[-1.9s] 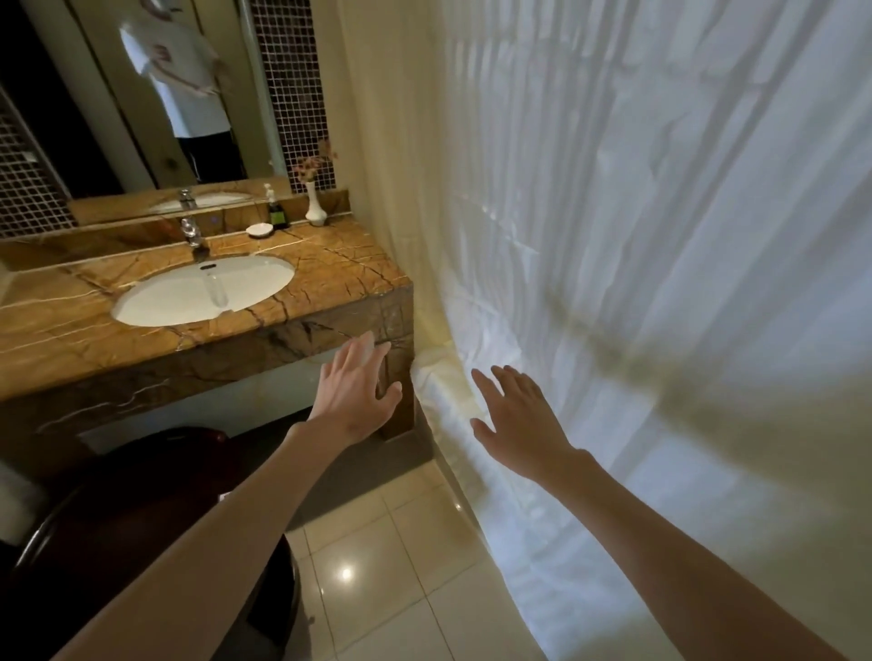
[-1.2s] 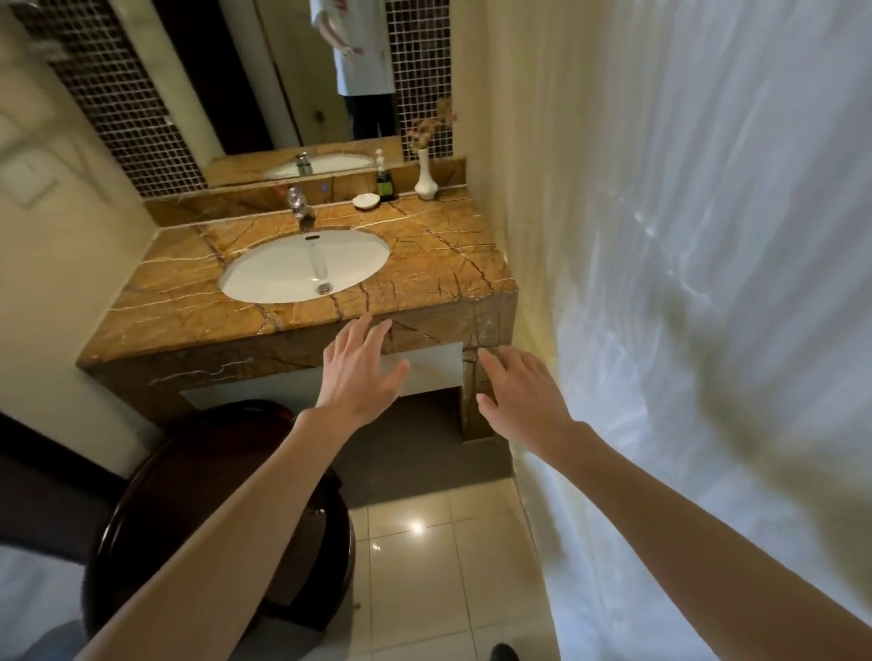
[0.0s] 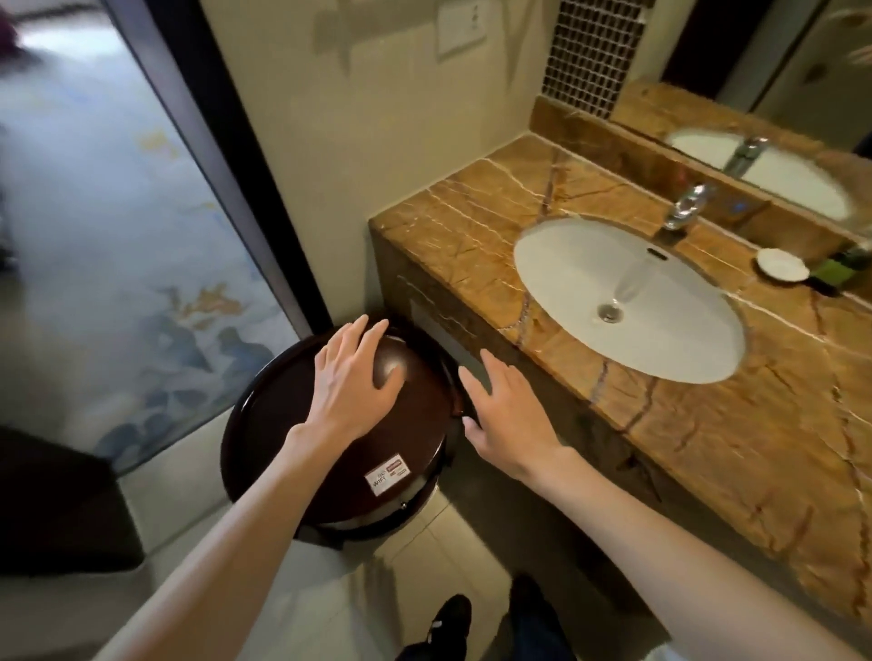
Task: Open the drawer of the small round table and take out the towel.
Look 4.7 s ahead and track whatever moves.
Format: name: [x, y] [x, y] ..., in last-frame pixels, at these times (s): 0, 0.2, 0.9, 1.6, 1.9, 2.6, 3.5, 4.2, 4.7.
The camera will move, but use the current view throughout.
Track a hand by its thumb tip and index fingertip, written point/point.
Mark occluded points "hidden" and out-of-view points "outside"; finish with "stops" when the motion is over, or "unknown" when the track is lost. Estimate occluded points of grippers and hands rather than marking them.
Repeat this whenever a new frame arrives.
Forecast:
dark wooden drawer with metal knob: [395, 504] [395, 504] [395, 504] [395, 504] [395, 504] [399, 496] [415, 514] [438, 559] [446, 568]
left hand: [396, 368]/[382, 319] [379, 371]/[356, 325] [387, 481]/[352, 446] [399, 496]/[377, 464] [391, 491]/[373, 469] [386, 491]/[377, 481] [387, 494]/[377, 481] [397, 514]/[383, 493] [395, 514]/[382, 493]
right hand: [463, 419]/[463, 365] [450, 407]/[441, 355] [444, 463]/[419, 422] [446, 513]/[418, 486] [435, 519]/[411, 501] [414, 514]/[400, 506] [427, 539]/[415, 534] [455, 571]/[455, 576] [478, 598]/[464, 590]

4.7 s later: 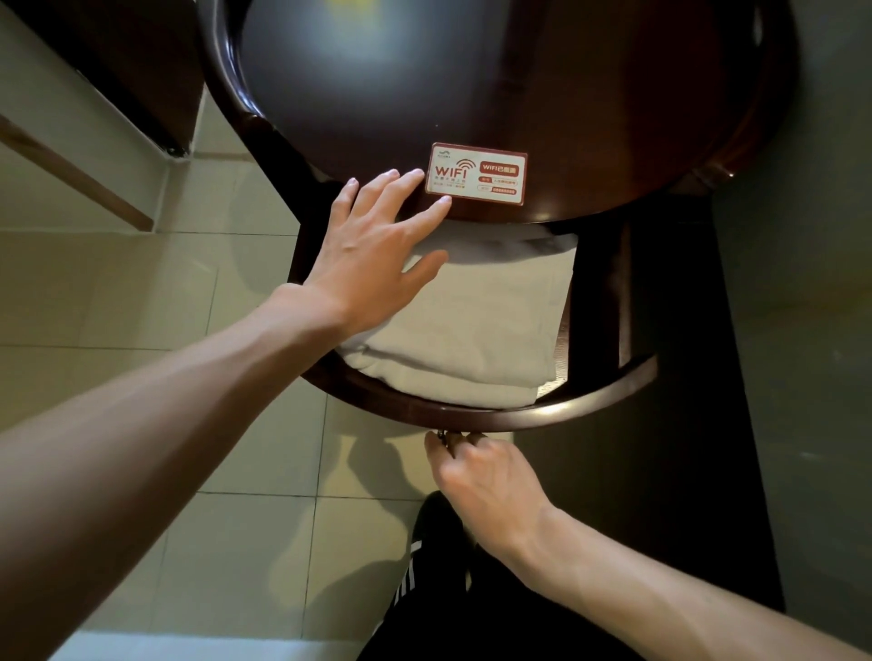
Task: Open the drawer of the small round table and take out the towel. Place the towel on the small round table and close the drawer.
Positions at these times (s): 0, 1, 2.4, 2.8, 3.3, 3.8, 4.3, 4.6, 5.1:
dark wooden drawer with metal knob: [454, 409] [453, 419] [450, 371] stops
folded white towel: [466, 316] [466, 316] [469, 297] [476, 291] [484, 292] [478, 271] [481, 248] [489, 181] outside
left hand: [439, 246]/[444, 192] [439, 243]/[445, 188] [411, 308]/[370, 263] [444, 275]/[403, 249] [437, 261]/[412, 260] [477, 306]/[439, 209] [439, 305]/[453, 184] [435, 219]/[459, 80] outside
right hand: [467, 498]/[455, 465] [467, 504]/[450, 480] [399, 377]/[422, 311] [427, 386]/[467, 281] [509, 366]/[513, 312] [504, 317]/[506, 270] [494, 280]/[505, 223] [526, 170]/[523, 111] outside

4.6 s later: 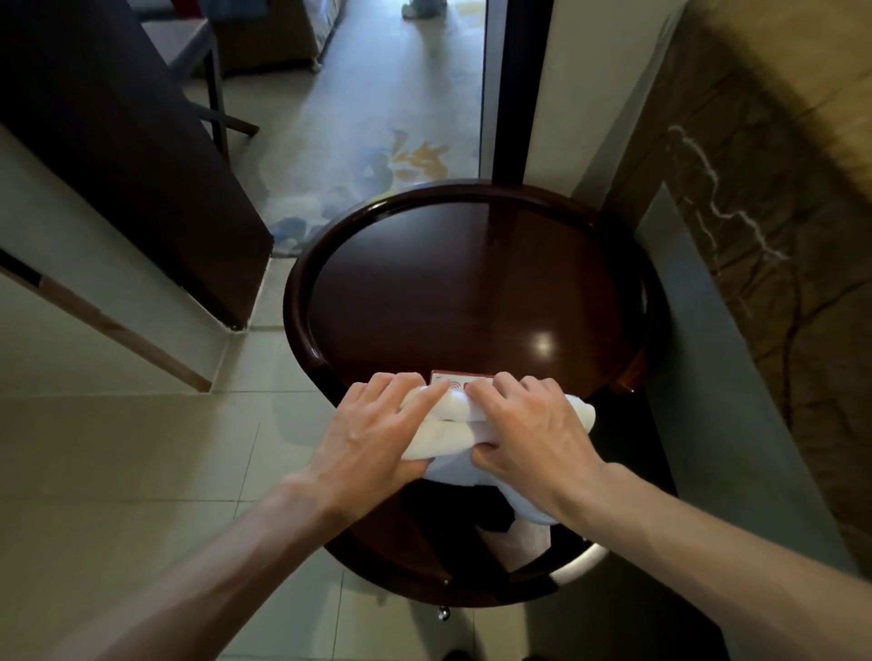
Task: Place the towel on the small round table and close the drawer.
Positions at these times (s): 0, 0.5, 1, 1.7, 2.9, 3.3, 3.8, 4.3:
dark wooden drawer with metal knob: [447, 542] [447, 542] [447, 542] [447, 542] [447, 542] [453, 531] [452, 516] [457, 475]
folded white towel: [458, 436] [477, 318] [488, 274] [495, 319] [488, 333] stops
left hand: [426, 463]/[437, 387] [425, 328]/[443, 243] [451, 323]/[461, 252] [483, 363]/[484, 319] [480, 403]/[482, 360] stops
right hand: [476, 437]/[473, 401] [493, 299]/[487, 258] [523, 294]/[514, 264] [490, 379]/[492, 331] [488, 528]/[480, 462] [479, 613]/[467, 533] [486, 590]/[467, 509] [491, 500]/[488, 415]

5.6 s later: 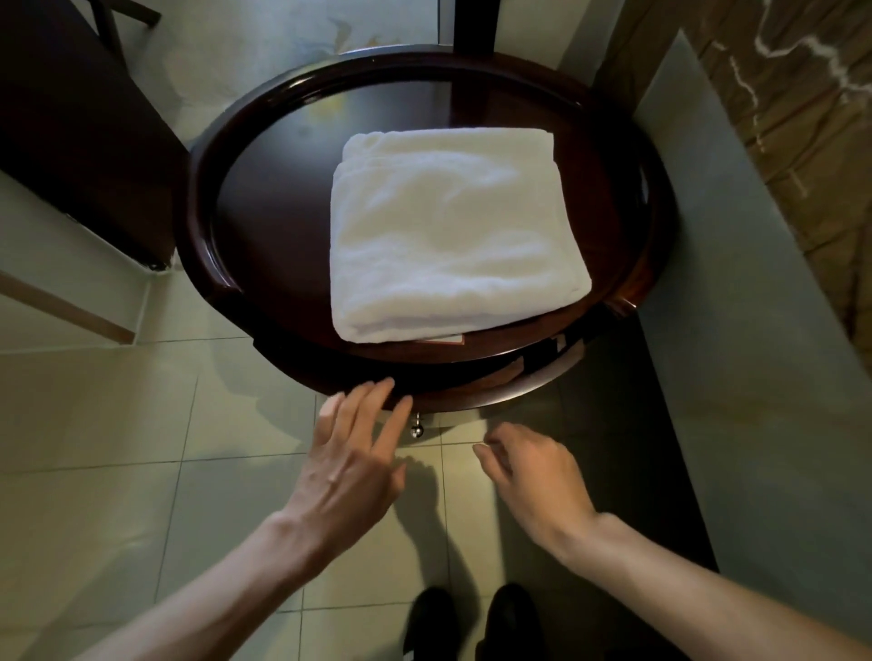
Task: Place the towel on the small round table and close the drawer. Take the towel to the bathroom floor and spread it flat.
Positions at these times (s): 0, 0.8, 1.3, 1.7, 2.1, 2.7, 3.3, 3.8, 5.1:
folded white towel: [454, 232] [454, 232] [454, 232] [454, 232] [454, 232] [454, 232] [454, 224] [460, 267] [393, 149]
left hand: [394, 477]/[394, 403] [386, 447]/[383, 361] [382, 442]/[382, 358] [383, 444]/[383, 359] [384, 444]/[383, 359] [375, 418]/[383, 332] [427, 340]/[422, 243] [380, 399]/[414, 314] [79, 358]/outside
right hand: [474, 447]/[478, 444] [437, 438]/[458, 399] [446, 426]/[453, 391] [444, 413]/[447, 390] [442, 409]/[455, 375] [449, 378]/[447, 376] [445, 329]/[446, 232] [482, 384]/[462, 298] [625, 224]/[504, 71]

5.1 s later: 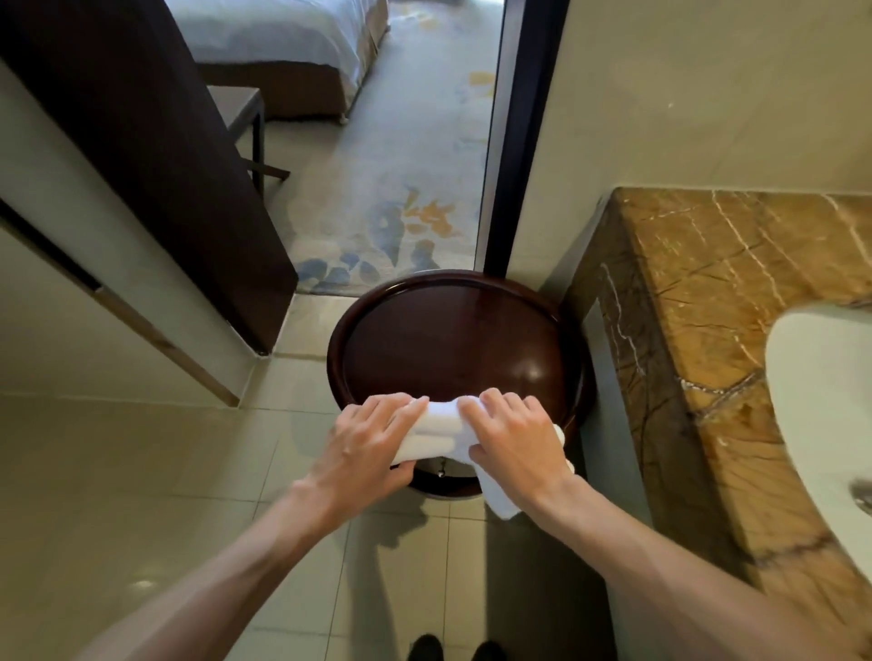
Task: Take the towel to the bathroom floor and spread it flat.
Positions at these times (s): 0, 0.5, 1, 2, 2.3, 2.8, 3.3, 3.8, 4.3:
folded white towel: [454, 436] [433, 460] [399, 446] [150, 453] [131, 563] [46, 628] outside outside outside
left hand: [403, 463]/[419, 403] [378, 486]/[395, 410] [334, 476]/[342, 394] [107, 528]/[44, 469] [99, 658]/[10, 608] outside outside outside outside
right hand: [491, 450]/[474, 418] [476, 465]/[458, 418] [429, 441]/[410, 399] [162, 418]/[92, 409] [143, 519]/[57, 528] [49, 574]/outside outside outside outside

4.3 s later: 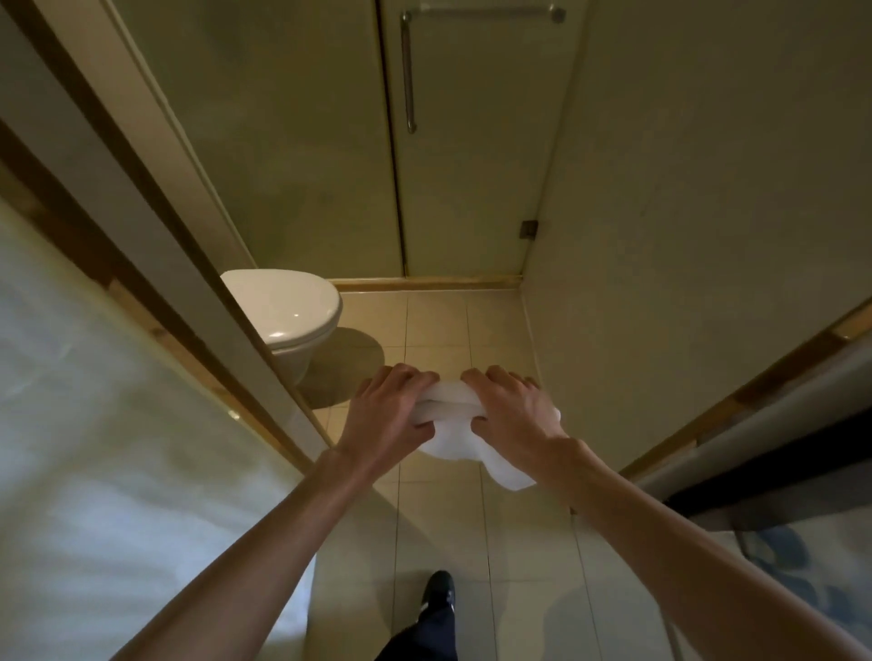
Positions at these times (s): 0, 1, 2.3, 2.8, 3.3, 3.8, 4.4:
folded white towel: [454, 418] [463, 226] [450, 220] [444, 275] [441, 285] [441, 298] [444, 315]
left hand: [420, 429]/[431, 385] [446, 234]/[446, 207] [442, 230]/[440, 214] [435, 281]/[437, 267] [431, 289]/[433, 277] [433, 307]/[433, 295] [432, 340]/[437, 325]
right hand: [479, 412]/[467, 379] [474, 219]/[468, 202] [460, 221]/[452, 213] [453, 273]/[445, 265] [449, 281]/[441, 275] [450, 299]/[444, 292] [453, 337]/[448, 328]

